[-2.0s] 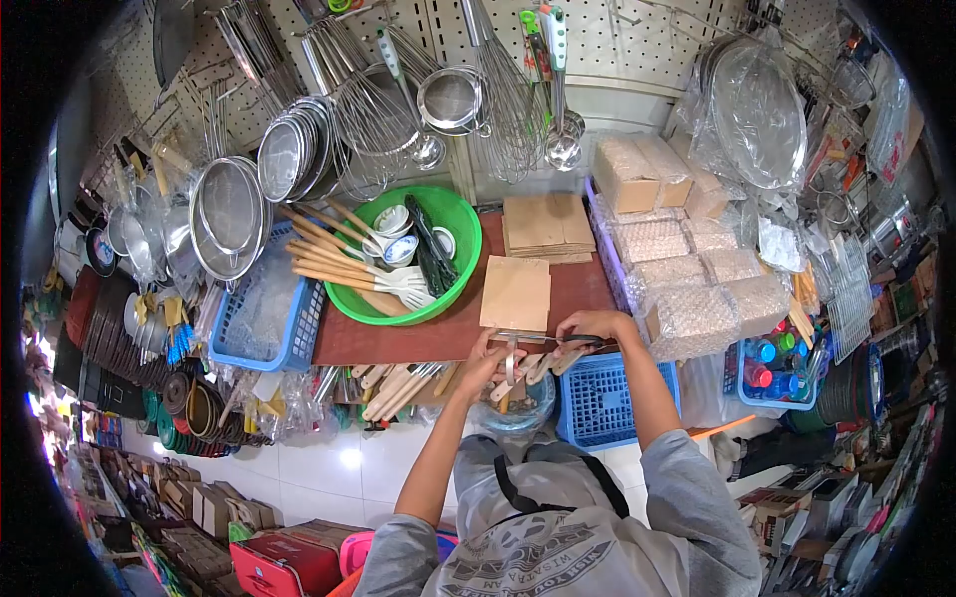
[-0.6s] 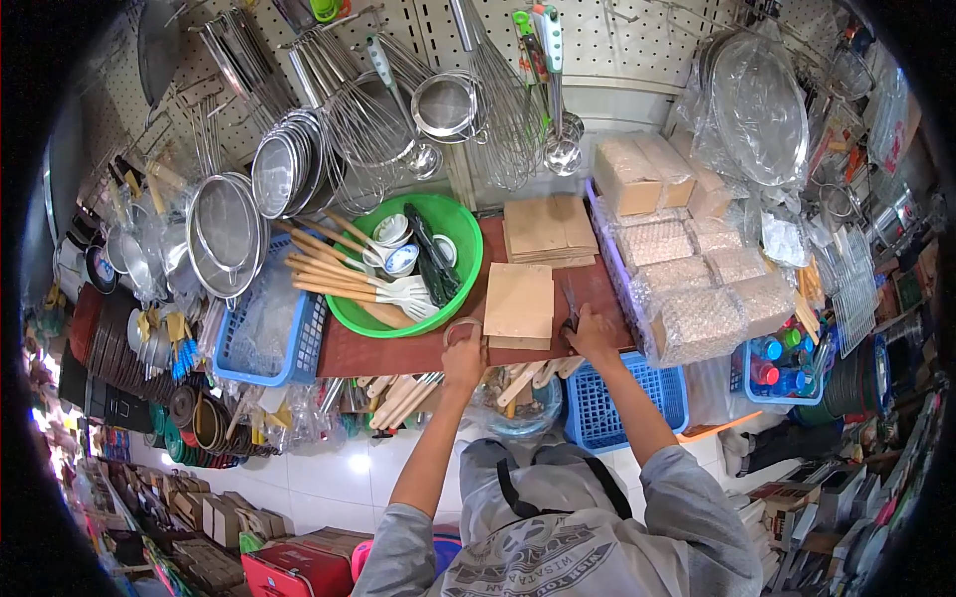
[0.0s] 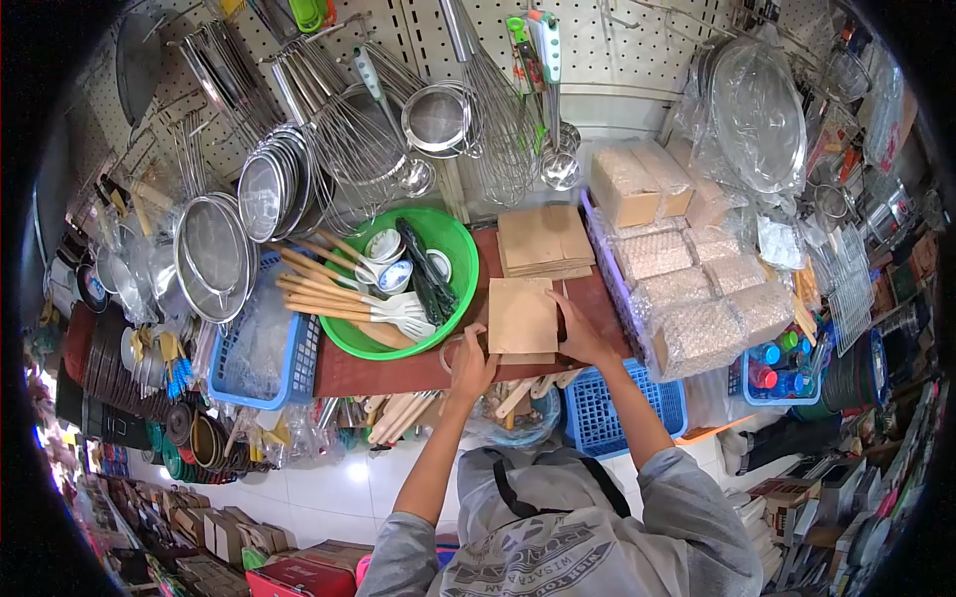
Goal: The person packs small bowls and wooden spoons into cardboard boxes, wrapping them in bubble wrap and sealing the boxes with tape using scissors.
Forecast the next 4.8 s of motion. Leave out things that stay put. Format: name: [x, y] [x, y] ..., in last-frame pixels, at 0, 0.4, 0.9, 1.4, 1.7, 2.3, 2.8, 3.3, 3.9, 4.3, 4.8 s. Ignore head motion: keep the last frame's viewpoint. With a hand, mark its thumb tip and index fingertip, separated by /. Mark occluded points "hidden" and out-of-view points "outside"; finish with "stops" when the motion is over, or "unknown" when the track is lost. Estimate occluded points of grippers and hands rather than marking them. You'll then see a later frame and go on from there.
small cardboard box: [523, 318] [533, 322] [532, 329] [527, 331] [523, 331] [523, 341] [524, 341] stops
left hand: [497, 347]/[480, 329] [517, 352]/[489, 332] [523, 363]/[503, 337] [512, 351]/[476, 317] [508, 352]/[473, 319] [503, 345]/[473, 318] [512, 343]/[476, 321] [514, 343]/[481, 324] [518, 342]/[490, 320] stops
right hand: [547, 341]/[551, 291] [554, 329]/[558, 288] [556, 331]/[552, 299] [575, 296]/[545, 301] [545, 332]/[539, 302] [542, 343]/[540, 308] [545, 356]/[545, 335] [548, 346]/[551, 339] [553, 341]/[554, 333] [555, 342]/[558, 338] [555, 347]/[553, 342]

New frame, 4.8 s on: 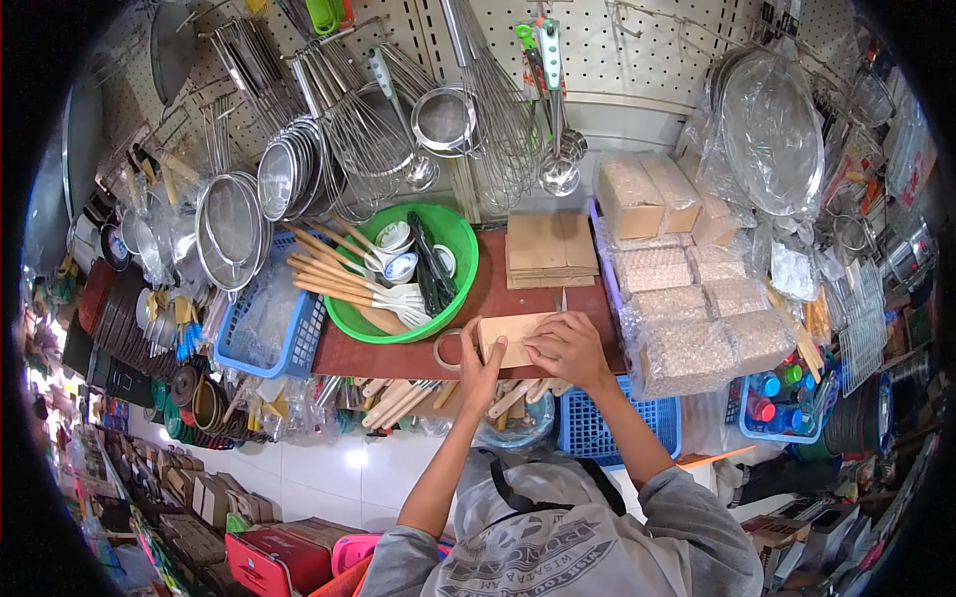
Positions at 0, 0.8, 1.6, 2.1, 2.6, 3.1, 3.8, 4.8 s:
small cardboard box: [515, 340] [515, 340] [515, 343] [515, 342] [514, 344] [513, 350] [532, 336] [519, 314]
left hand: [501, 340]/[482, 321] [499, 339]/[480, 323] [500, 343]/[481, 326] [498, 339]/[481, 320] [497, 342]/[479, 322] [494, 347]/[478, 329] [517, 366]/[499, 326] [496, 346]/[511, 320]
right hand: [536, 349]/[534, 343] [534, 346]/[531, 337] [529, 343]/[533, 337] [527, 341]/[529, 323] [521, 344]/[527, 319] [520, 354]/[524, 322] [567, 323]/[553, 328] [530, 343]/[542, 299]

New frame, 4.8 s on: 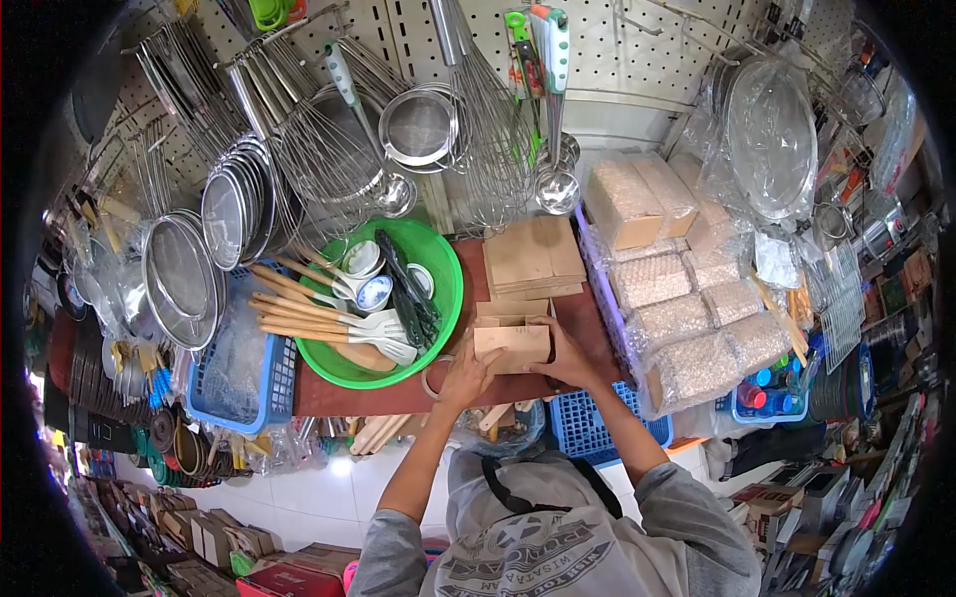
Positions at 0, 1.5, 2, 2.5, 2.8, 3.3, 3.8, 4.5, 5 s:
small blue-patterned bowl: [373, 293] [373, 293] [373, 293] [372, 293] [361, 313] [362, 331] [353, 334] [342, 328] [359, 337]
small green-patterned bowl: [361, 258] [361, 258] [361, 258] [361, 258] [361, 258] [361, 258] [361, 263] [375, 293] [372, 297]
left hand: [490, 371]/[504, 345] [435, 383]/[418, 356] [358, 350]/[353, 330] [353, 326]/[357, 328] [336, 307]/[355, 319] [343, 324]/[347, 311] [337, 323]/[342, 312] [326, 317]/[329, 310] [331, 313]/[343, 311]
right hand: [528, 368]/[537, 320] [468, 379]/[460, 354] [374, 331]/[361, 316] [384, 313]/[375, 306] [367, 323]/[362, 311] [356, 298]/[348, 287] [361, 283]/[361, 274] [379, 320]/[381, 313] [381, 322]/[378, 312]

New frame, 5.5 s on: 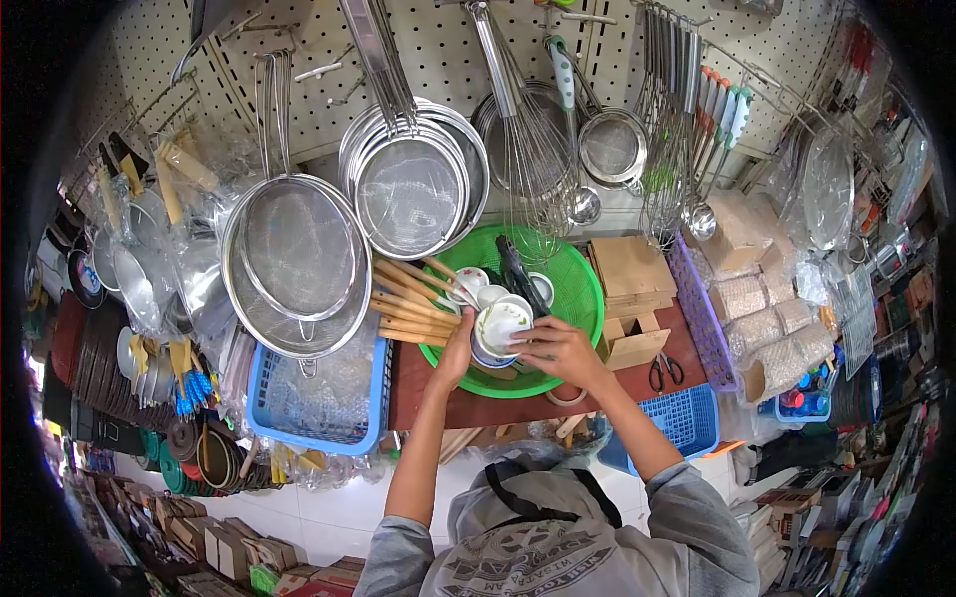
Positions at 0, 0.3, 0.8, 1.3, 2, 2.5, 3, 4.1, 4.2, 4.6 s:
small cardboard box: [633, 339] [633, 339] [633, 339] [633, 339] [633, 339] [633, 339] [633, 339] [658, 338] stops
small green-patterned bowl: [503, 325] [495, 340] [491, 347] [498, 350] [494, 356] hidden hidden hidden hidden hidden
small plain white bowl: [539, 290] [539, 290] [538, 284] [511, 309] [504, 333] [498, 340] [546, 347] [615, 378] stops
left hand: [470, 310]/[486, 315] [483, 323]/[490, 315] [477, 341]/[483, 326] [490, 331]/[491, 330] [473, 316]/[481, 316] [488, 328]/[489, 317] [550, 335]/[553, 321] [640, 363]/[629, 352] [638, 366]/[625, 348] [645, 369]/[632, 352]
right hand: [526, 357]/[513, 348] [517, 364]/[501, 357] [518, 312]/[520, 292] [524, 299]/[523, 284] [508, 316]/[508, 309] [507, 314]/[502, 301] [637, 304]/[628, 304] [667, 342]/[669, 330] [670, 341]/[669, 326] [660, 353]/[665, 321]

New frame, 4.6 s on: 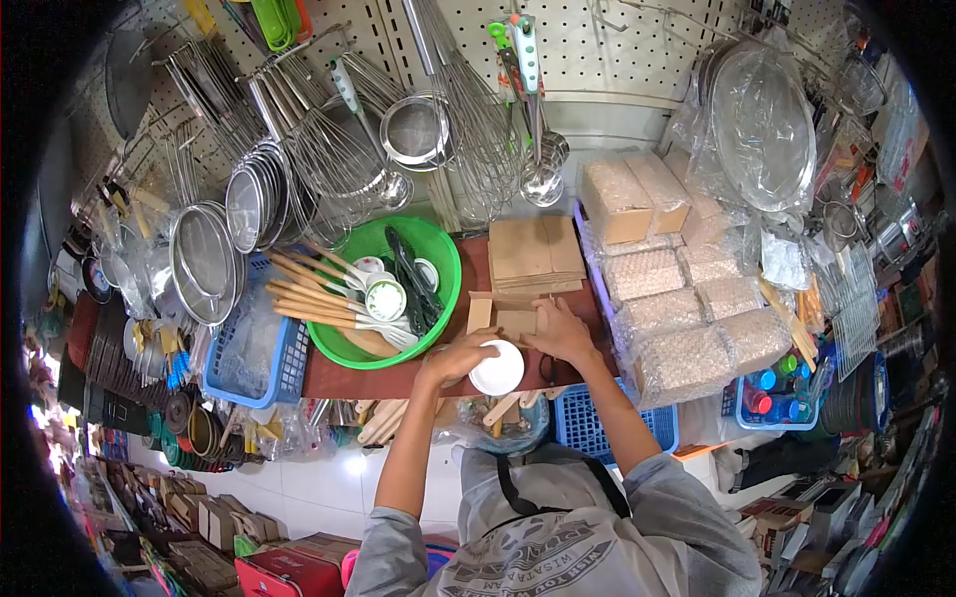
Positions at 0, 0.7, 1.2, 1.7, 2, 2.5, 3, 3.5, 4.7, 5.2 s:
small green-patterned bowl: hidden hidden hidden hidden hidden hidden hidden [481, 350] [485, 350] [518, 318]
small plain white bowl: [496, 367] [481, 362] [476, 363] [479, 360] [482, 348] [481, 350] [483, 350] [504, 307] [507, 322] hidden
left hand: [498, 353]/[498, 335] [473, 348]/[467, 335] [469, 351]/[466, 339] [472, 347]/[469, 336] [472, 335]/[473, 329] [469, 341]/[463, 330] [472, 337]/[466, 328] [470, 338]/[468, 330] [487, 343]/[477, 333] [481, 345]/[478, 337]
right hand: [525, 337]/[537, 303] [544, 339]/[536, 307] [539, 338]/[530, 292] [523, 359]/[529, 294] [522, 357]/[530, 296] [519, 324]/[530, 294] [490, 335]/[495, 325] [517, 297]/[523, 290] [495, 337]/[501, 328] [532, 307]/[539, 302]

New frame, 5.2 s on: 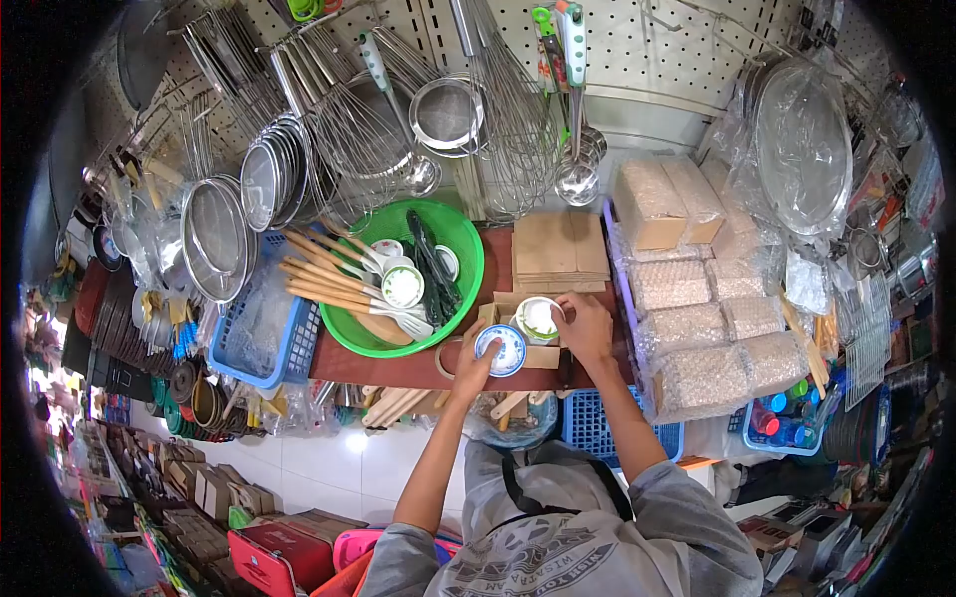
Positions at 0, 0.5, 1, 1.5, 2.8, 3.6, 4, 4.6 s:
small blue-patterned bowl: [499, 351] [498, 350] [500, 351] [531, 329] [530, 321] [530, 321] hidden hidden
left hand: [499, 342]/[496, 333] [490, 344]/[485, 324] [491, 340]/[486, 324] [495, 348]/[496, 334] [498, 345]/[492, 324] [507, 339]/[497, 317] [506, 331]/[493, 316] [527, 330]/[509, 304]
right hand: [555, 308]/[562, 303] [539, 322]/[545, 315] [519, 341]/[528, 337] [546, 319]/[552, 315] [547, 325]/[555, 294] [550, 319]/[551, 300] [568, 316]/[554, 312] [534, 337]/[555, 331]

